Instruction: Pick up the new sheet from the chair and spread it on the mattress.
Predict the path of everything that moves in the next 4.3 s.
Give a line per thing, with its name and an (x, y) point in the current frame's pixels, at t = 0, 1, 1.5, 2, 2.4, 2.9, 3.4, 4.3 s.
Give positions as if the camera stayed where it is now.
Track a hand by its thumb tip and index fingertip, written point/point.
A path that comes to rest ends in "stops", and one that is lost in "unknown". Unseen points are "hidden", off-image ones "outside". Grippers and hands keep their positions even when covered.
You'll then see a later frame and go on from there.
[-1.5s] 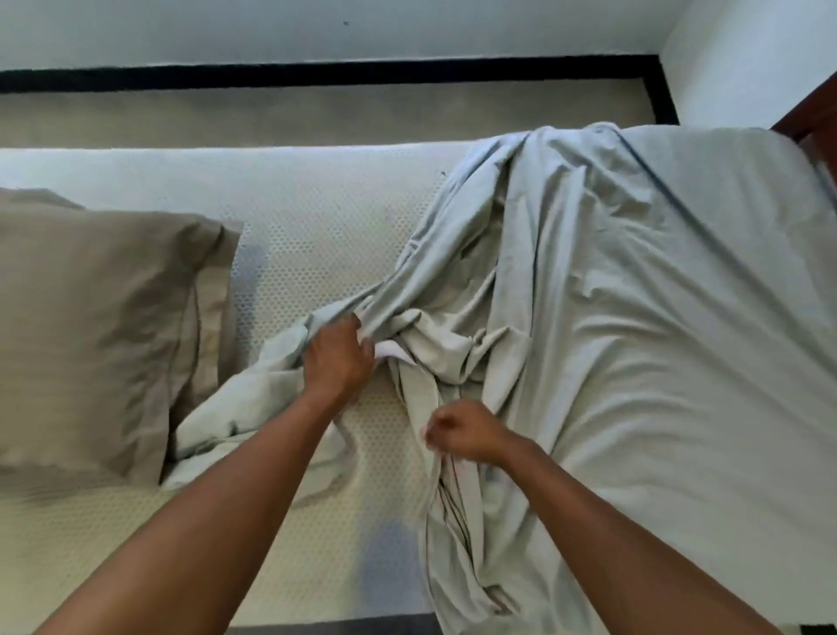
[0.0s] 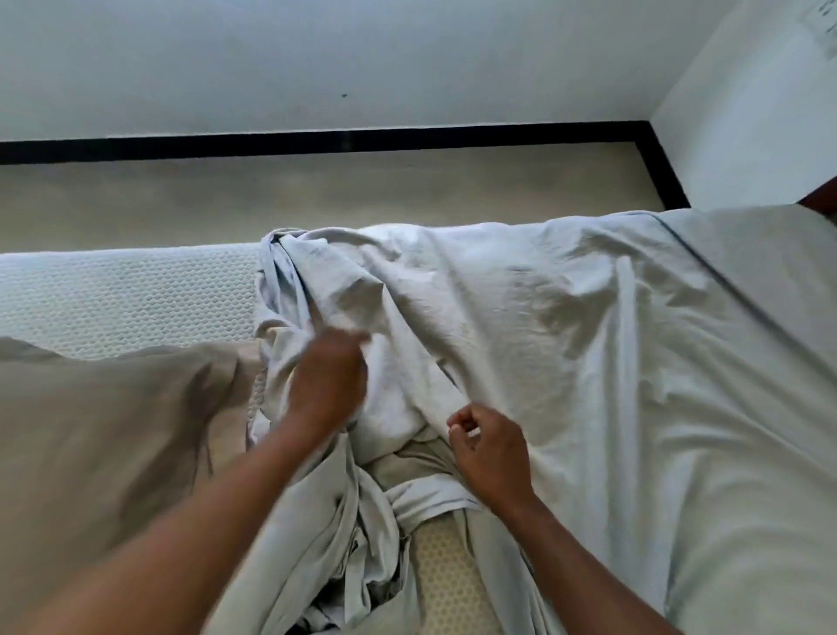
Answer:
light grey bed sheet: (562, 393) (605, 496) (596, 571) outside outside outside outside outside
left hand: (352, 361)/(364, 341) (419, 606)/(435, 562) outside outside outside outside outside outside
right hand: (455, 429)/(454, 430) outside outside outside outside outside outside outside

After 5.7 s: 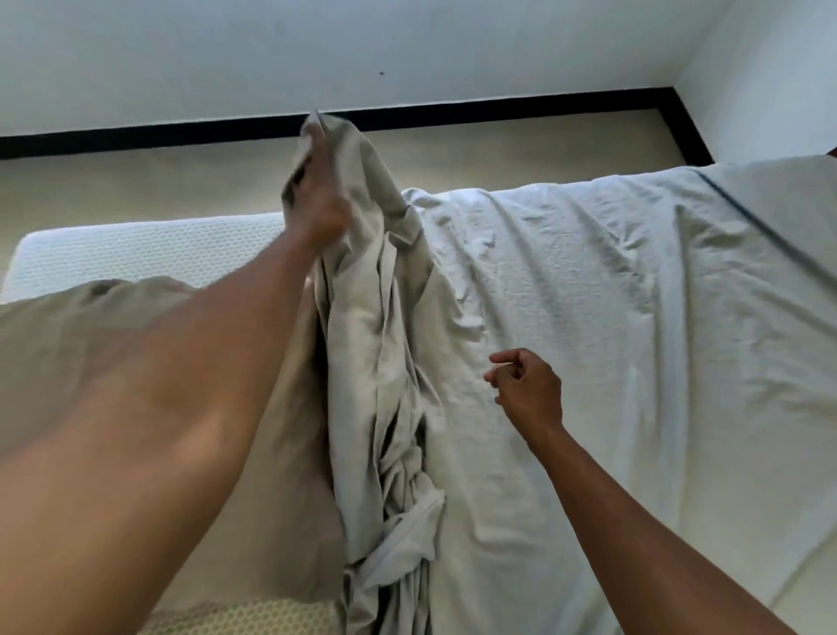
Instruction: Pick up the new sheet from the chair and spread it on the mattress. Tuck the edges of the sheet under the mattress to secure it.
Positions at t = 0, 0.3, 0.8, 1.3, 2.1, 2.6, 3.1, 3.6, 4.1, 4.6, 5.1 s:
light grey bed sheet: (575, 380) (587, 394) (602, 432) (650, 500) (595, 579) (516, 552) (528, 534) (566, 528) (560, 513) (613, 500) (599, 404)
left hand: (347, 186)/(315, 136) (435, 404)/(409, 344) (444, 486)/(444, 473) outside outside outside outside outside outside outside outside
right hand: (504, 375)/(493, 363) (457, 406)/(446, 399) (505, 546)/(496, 539) outside outside outside outside outside outside outside outside

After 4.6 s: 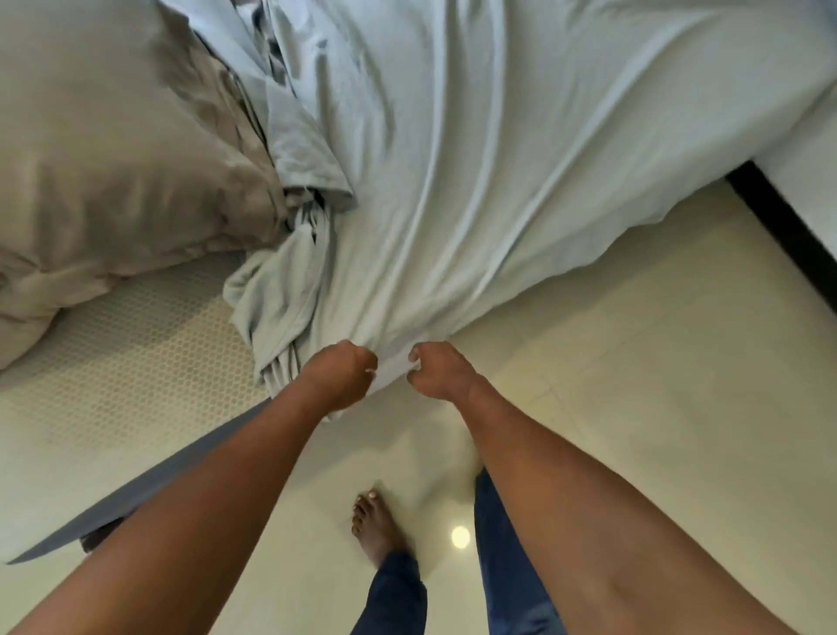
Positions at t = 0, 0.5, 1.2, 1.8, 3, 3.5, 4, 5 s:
light grey bed sheet: (497, 157) (459, 77) (459, 77) (459, 77) (459, 77) (459, 77) (459, 77) outside
left hand: (368, 372)/(373, 369) (200, 437)/(212, 435) outside unknown
right hand: (412, 374)/(415, 358) (314, 387)/(319, 349) outside outside outside outside outside (127, 30)/(126, 52)

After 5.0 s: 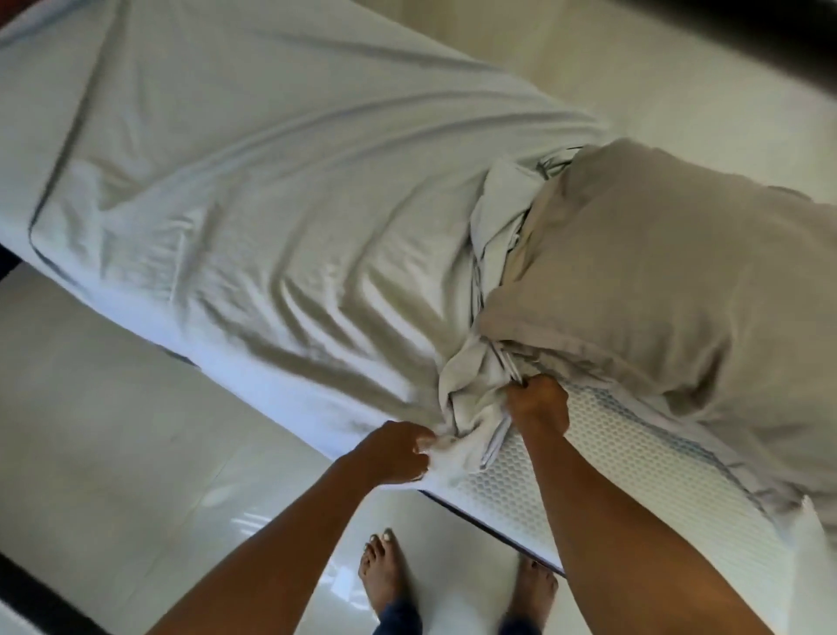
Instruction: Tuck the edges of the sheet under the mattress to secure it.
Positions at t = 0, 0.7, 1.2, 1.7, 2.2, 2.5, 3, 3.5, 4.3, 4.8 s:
light grey bed sheet: (301, 223) (348, 172) (348, 172) (348, 172) (348, 172) (348, 172) (348, 172) (348, 172) (537, 171) (573, 261)
brown pillow: (680, 301) (713, 316) (731, 295) (571, 327) (358, 286) (350, 292) (378, 411) stops
brown pillow: (628, 399) (628, 399) (628, 399) (628, 399) (628, 399) (671, 315) (701, 331) (477, 266) (295, 240) (295, 240)
left hand: (421, 459)/(436, 438) (581, 297)/(539, 299) (670, 224)/(591, 231) (506, 298)/(480, 296) (278, 205)/(246, 196) (437, 329)/(426, 319) (521, 296)/(522, 296) (338, 230)/(297, 266) (522, 310)/(537, 287) (565, 328)/(535, 298)
right hand: (508, 384)/(519, 388) (666, 381)/(698, 286) (750, 354)/(791, 303) (654, 282)/(681, 275) (454, 262)/(451, 255) (534, 330)/(529, 355) (787, 346)/(775, 343) (642, 235)/(617, 223) (522, 247)/(520, 266) (702, 354)/(696, 359)

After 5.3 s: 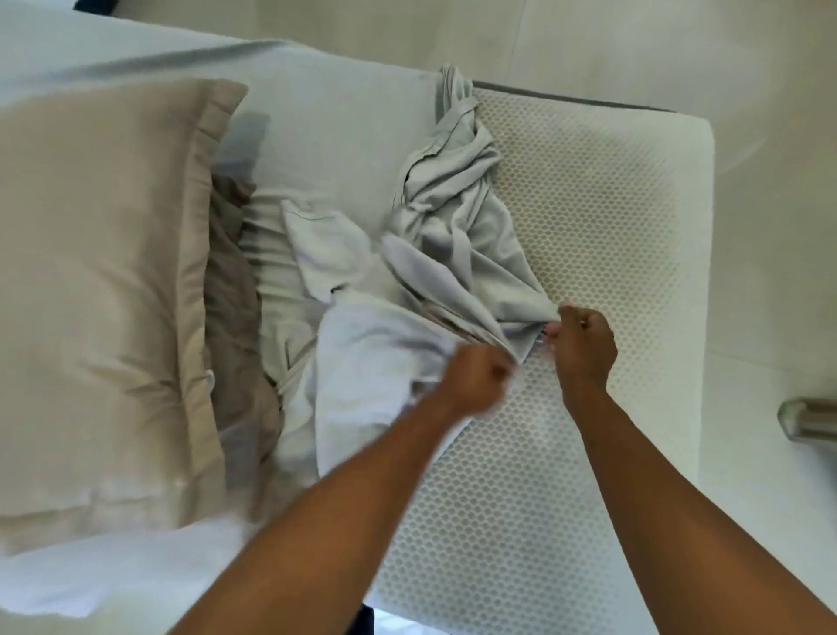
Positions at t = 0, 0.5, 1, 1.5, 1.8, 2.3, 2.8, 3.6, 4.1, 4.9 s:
light grey bed sheet: (373, 249) (441, 292) (437, 343) (448, 434) (455, 475) outside (525, 602) (613, 564) (632, 451) (579, 230)
left hand: (494, 374)/(500, 376) (413, 342)/(393, 330) (512, 507)/(518, 509) (425, 494)/(413, 503) outside/(515, 633) outside outside (613, 578)/(590, 557) (655, 524)/(611, 493) (595, 210)/(550, 209)
right hand: (562, 304)/(561, 313) (669, 352)/(676, 363) (479, 381)/(500, 325) (657, 590)/(661, 582) (476, 545)/(473, 477) outside outside (696, 502)/(701, 502) (737, 405)/(734, 391) (722, 213)/(737, 205)

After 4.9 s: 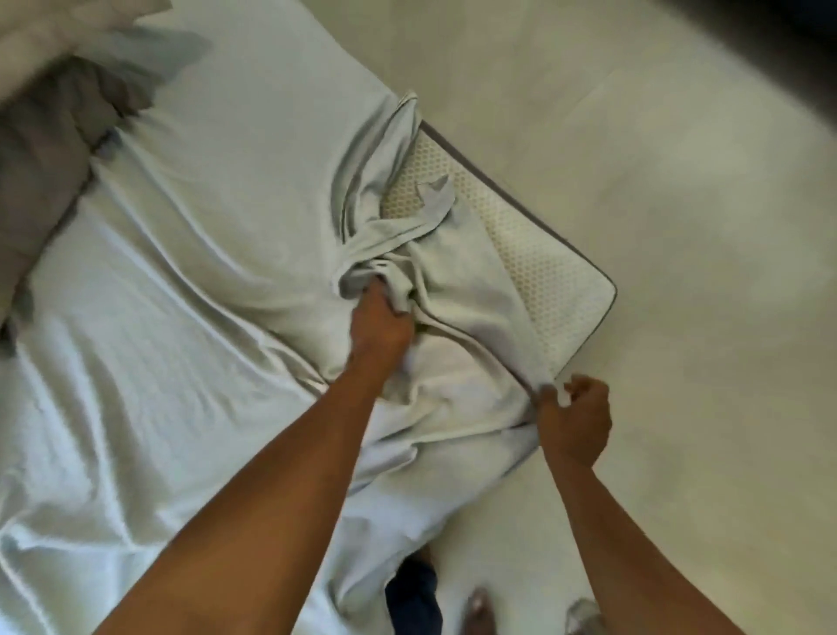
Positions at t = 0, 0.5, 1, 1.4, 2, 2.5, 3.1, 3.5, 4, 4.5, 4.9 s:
light grey bed sheet: (235, 314) (275, 287) (368, 225) (381, 222) (340, 224) (379, 243) (393, 311) (411, 317) (439, 343) (391, 385) (393, 295)
left hand: (412, 307)/(383, 282) (431, 280)/(437, 284) (581, 275)/(586, 264) (545, 250)/(536, 238) (544, 228)/(523, 233) (541, 242)/(534, 233) (571, 381)/(572, 387) (577, 410)/(594, 414) (587, 396)/(553, 414) (601, 420)/(573, 416) (582, 267)/(557, 251)
right hand: (544, 385)/(567, 386) (483, 247)/(491, 261) (652, 303)/(658, 327) (593, 230)/(588, 231) (483, 171)/(489, 210) (517, 185)/(519, 200) (570, 246)/(582, 252) (589, 257)/(594, 258) (613, 318)/(598, 297) (609, 293)/(597, 276) (586, 253)/(598, 255)

